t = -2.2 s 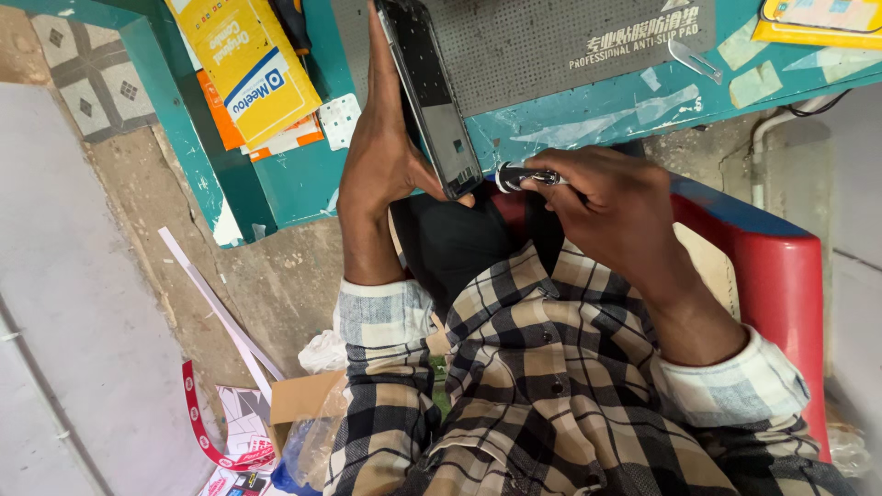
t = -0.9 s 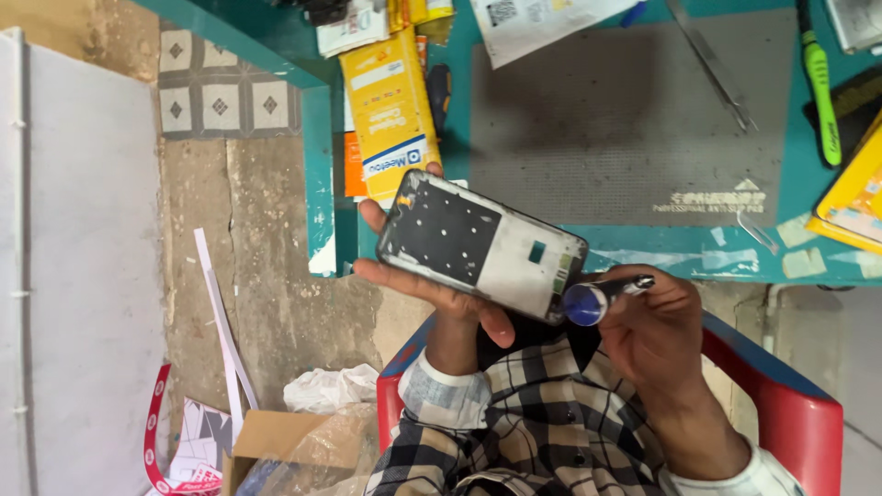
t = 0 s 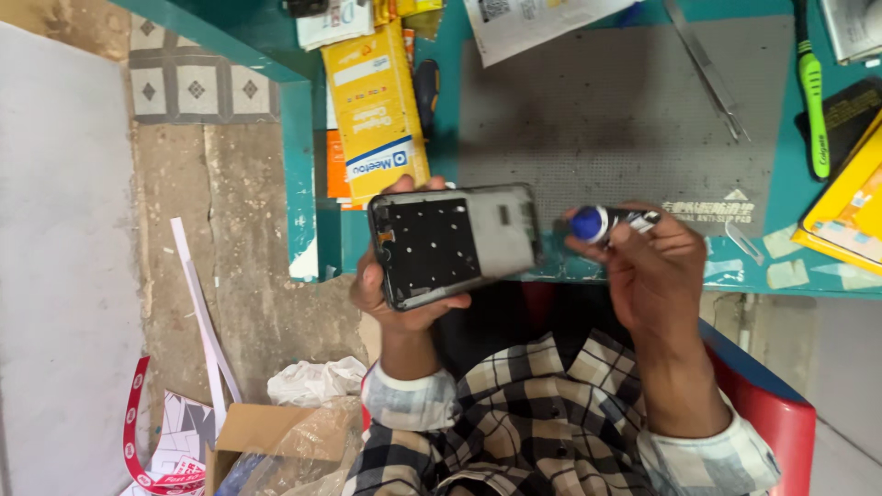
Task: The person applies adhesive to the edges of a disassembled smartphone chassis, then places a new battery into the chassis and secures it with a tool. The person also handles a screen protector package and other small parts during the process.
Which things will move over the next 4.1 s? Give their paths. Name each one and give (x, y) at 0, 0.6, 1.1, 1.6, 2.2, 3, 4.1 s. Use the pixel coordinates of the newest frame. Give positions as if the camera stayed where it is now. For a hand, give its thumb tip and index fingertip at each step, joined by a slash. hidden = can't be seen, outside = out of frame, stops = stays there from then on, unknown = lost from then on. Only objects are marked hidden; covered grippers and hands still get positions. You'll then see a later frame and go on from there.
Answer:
black and silver smartphone chassis: (453, 245) (452, 218) (455, 217) (457, 217) (458, 218) (466, 216) (469, 209)
black adhesive tube with blue nozzle: (611, 223) (532, 184) (532, 184) (530, 186) (529, 189) stops
left hand: (370, 276)/(407, 190) (472, 268)/(421, 229) (477, 269)/(430, 228) (480, 268)/(434, 226) (480, 269)/(434, 226) (488, 269)/(451, 226) (491, 259)/(456, 217)
right hand: (621, 228)/(613, 217) (532, 188)/(538, 171) (532, 187)/(540, 170) (528, 188)/(536, 172) (528, 189)/(535, 175) (526, 189)/(533, 176) (533, 191)/(540, 183)

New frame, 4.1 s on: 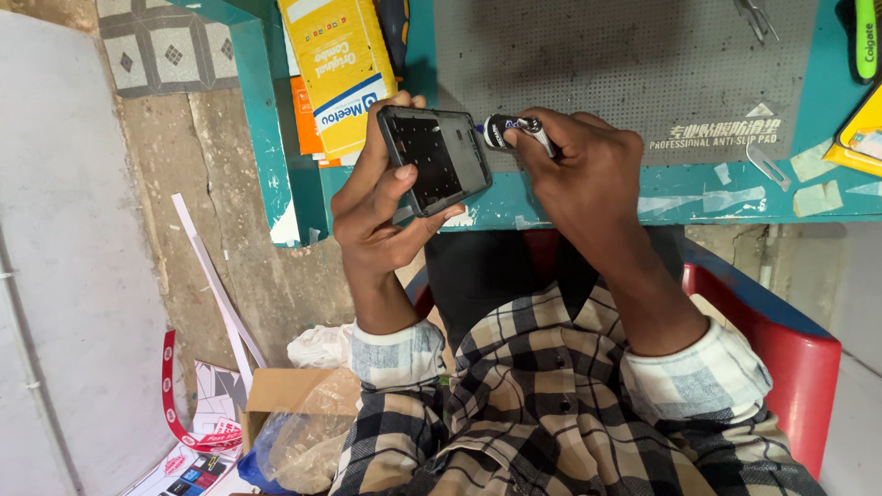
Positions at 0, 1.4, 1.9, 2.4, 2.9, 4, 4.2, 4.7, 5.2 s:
black and silver smartphone chassis: (436, 158) (436, 151) (438, 146) (440, 140) stops
black adhesive tube with blue nozzle: (514, 132) (516, 139) (519, 144) (521, 147) (523, 151) (527, 164) (527, 166) (533, 173) (541, 175)
left hand: (470, 213)/(417, 168) (471, 201)/(424, 161) (467, 194)/(425, 156) (465, 188)/(426, 150) (467, 187)/(426, 145) (464, 186)/(425, 145) (465, 186)/(424, 145) (468, 187)/(427, 144) (466, 189)/(419, 148)
right hand: (512, 132)/(518, 122) (513, 140)/(520, 130) (516, 142)/(533, 163) (518, 144)/(542, 166) (522, 148)/(542, 170) (525, 164)/(540, 182) (525, 165)/(540, 181) (533, 171)/(542, 181) (544, 176)/(551, 178)

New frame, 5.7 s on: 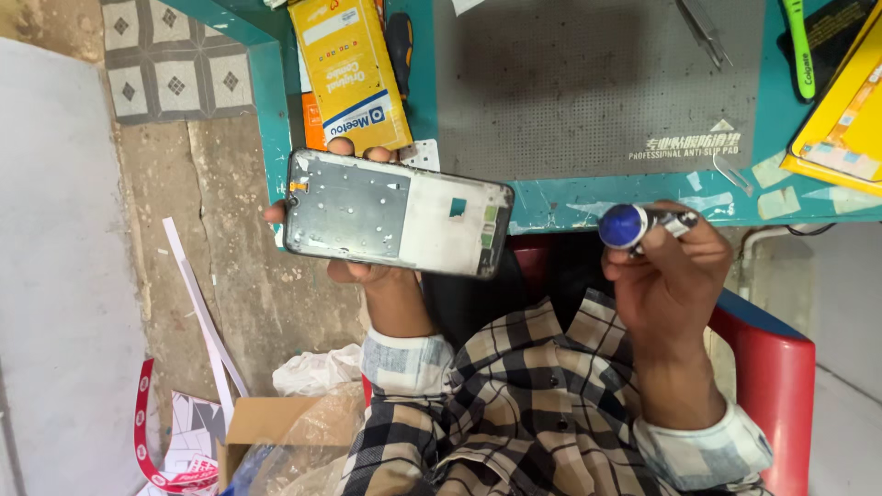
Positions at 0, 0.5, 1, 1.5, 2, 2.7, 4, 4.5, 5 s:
black and silver smartphone chassis: (398, 215) (407, 203) (533, 224) (558, 226) (550, 235) (538, 223) (490, 194) (501, 198) (500, 197)
black adhesive tube with blue nozzle: (641, 226) (651, 224) (734, 143) (715, 122) (662, 122) (633, 97) (633, 130) (669, 129) (683, 174)
left hand: (370, 272)/(280, 218) (368, 264)/(267, 193) (551, 252)/(499, 197) (514, 350)/(486, 262) (553, 341)/(464, 169) (537, 310)/(466, 152) (528, 283)/(452, 123) (527, 279)/(476, 128) (525, 283)/(476, 125)
right hand: (656, 227)/(641, 219) (661, 227)/(640, 224) (734, 164)/(728, 146) (707, 150)/(694, 123) (663, 136)/(641, 127) (642, 115)/(615, 97) (631, 128)/(640, 116) (666, 123)/(688, 142) (713, 176)/(690, 165)

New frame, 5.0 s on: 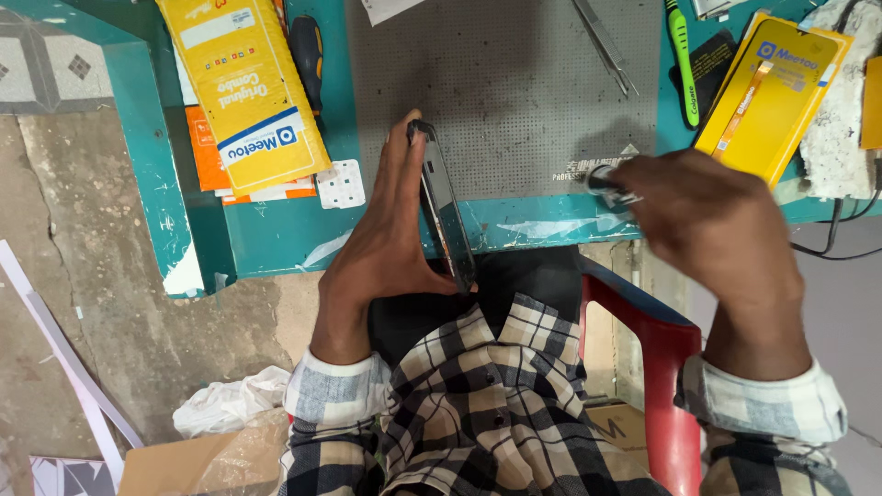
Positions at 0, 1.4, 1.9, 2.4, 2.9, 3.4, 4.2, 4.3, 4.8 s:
black adhesive tube with blue nozzle: (613, 185) (495, 186) (503, 200) (532, 171) (517, 159) (519, 164) (512, 175) (517, 173) (524, 166)
left hand: (468, 288)/(418, 134) (470, 284)/(434, 153) (472, 287)/(439, 142) (473, 287)/(437, 147) (474, 288)/(449, 167) (474, 287)/(448, 163) (477, 282)/(443, 160) (475, 280)/(443, 161) (477, 285)/(447, 170)
right hand: (637, 186)/(620, 177) (499, 190)/(513, 172) (503, 202)/(520, 188) (531, 172)/(540, 151) (531, 158)/(517, 150) (532, 163)/(518, 155) (512, 175)/(512, 165) (519, 172)/(518, 162) (530, 166)/(526, 156)

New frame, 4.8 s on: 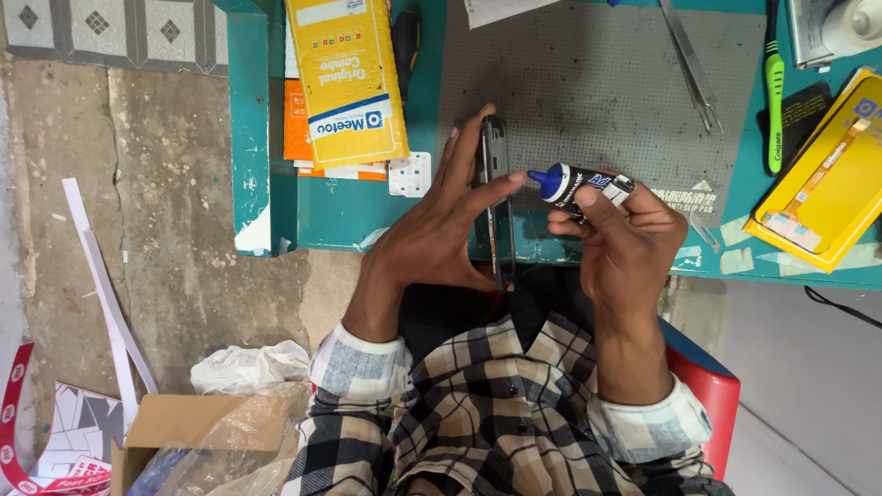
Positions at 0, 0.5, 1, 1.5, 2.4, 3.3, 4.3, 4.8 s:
black adhesive tube with blue nozzle: (583, 187) (591, 194) (584, 192) (589, 193) (597, 193) (565, 154) (545, 139) (547, 140)
left hand: (511, 295)/(518, 177) (507, 295)/(522, 177) (505, 292)/(527, 173) (498, 290)/(532, 170) (503, 295)/(519, 165) (497, 290)/(482, 135) (495, 296)/(463, 126) (491, 296)/(453, 129)
right hand: (589, 188)/(586, 178) (603, 191)/(589, 184) (596, 193)/(581, 185) (590, 199)/(596, 177) (607, 195)/(600, 185) (570, 158)/(578, 135) (558, 152)/(559, 126) (558, 153)/(559, 127)

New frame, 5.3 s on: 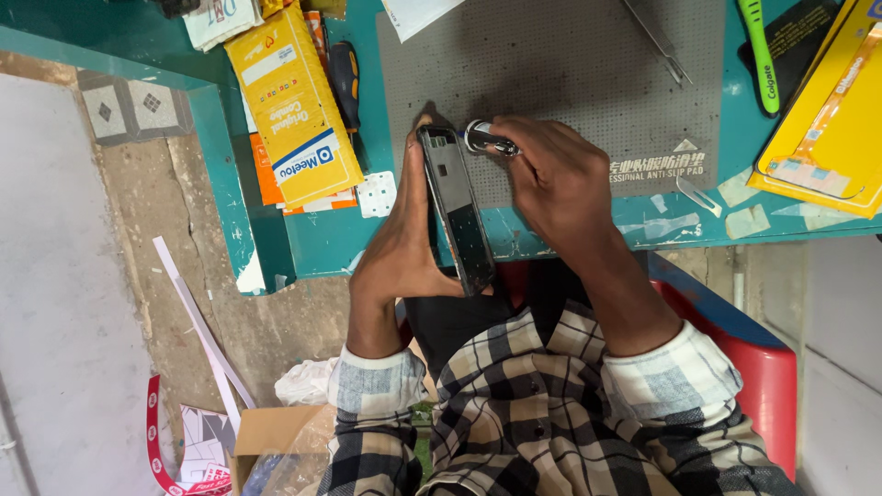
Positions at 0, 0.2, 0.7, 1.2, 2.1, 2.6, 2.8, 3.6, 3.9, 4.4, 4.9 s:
black and silver smartphone chassis: (456, 209) (456, 208) (458, 206) (458, 203) (457, 200) (458, 198) (458, 198) stops
black adhesive tube with blue nozzle: (491, 139) (491, 141) (493, 144) (493, 144) (494, 152) (496, 151) (496, 153) (497, 163) (499, 168) stops
left hand: (489, 298)/(407, 145) (490, 297)/(407, 140) (487, 293)/(410, 140) (486, 294)/(412, 138) (489, 291)/(410, 136) (490, 291)/(409, 134) stops
right hand: (511, 148)/(496, 125) (517, 150)/(498, 126) (520, 150)/(501, 129) (523, 153)/(502, 132) (529, 161)/(504, 138) (529, 159)/(505, 138) (528, 161)/(505, 141) (528, 168)/(507, 150) (527, 170)/(508, 155) (526, 171)/(512, 157) (523, 172)/(513, 160)

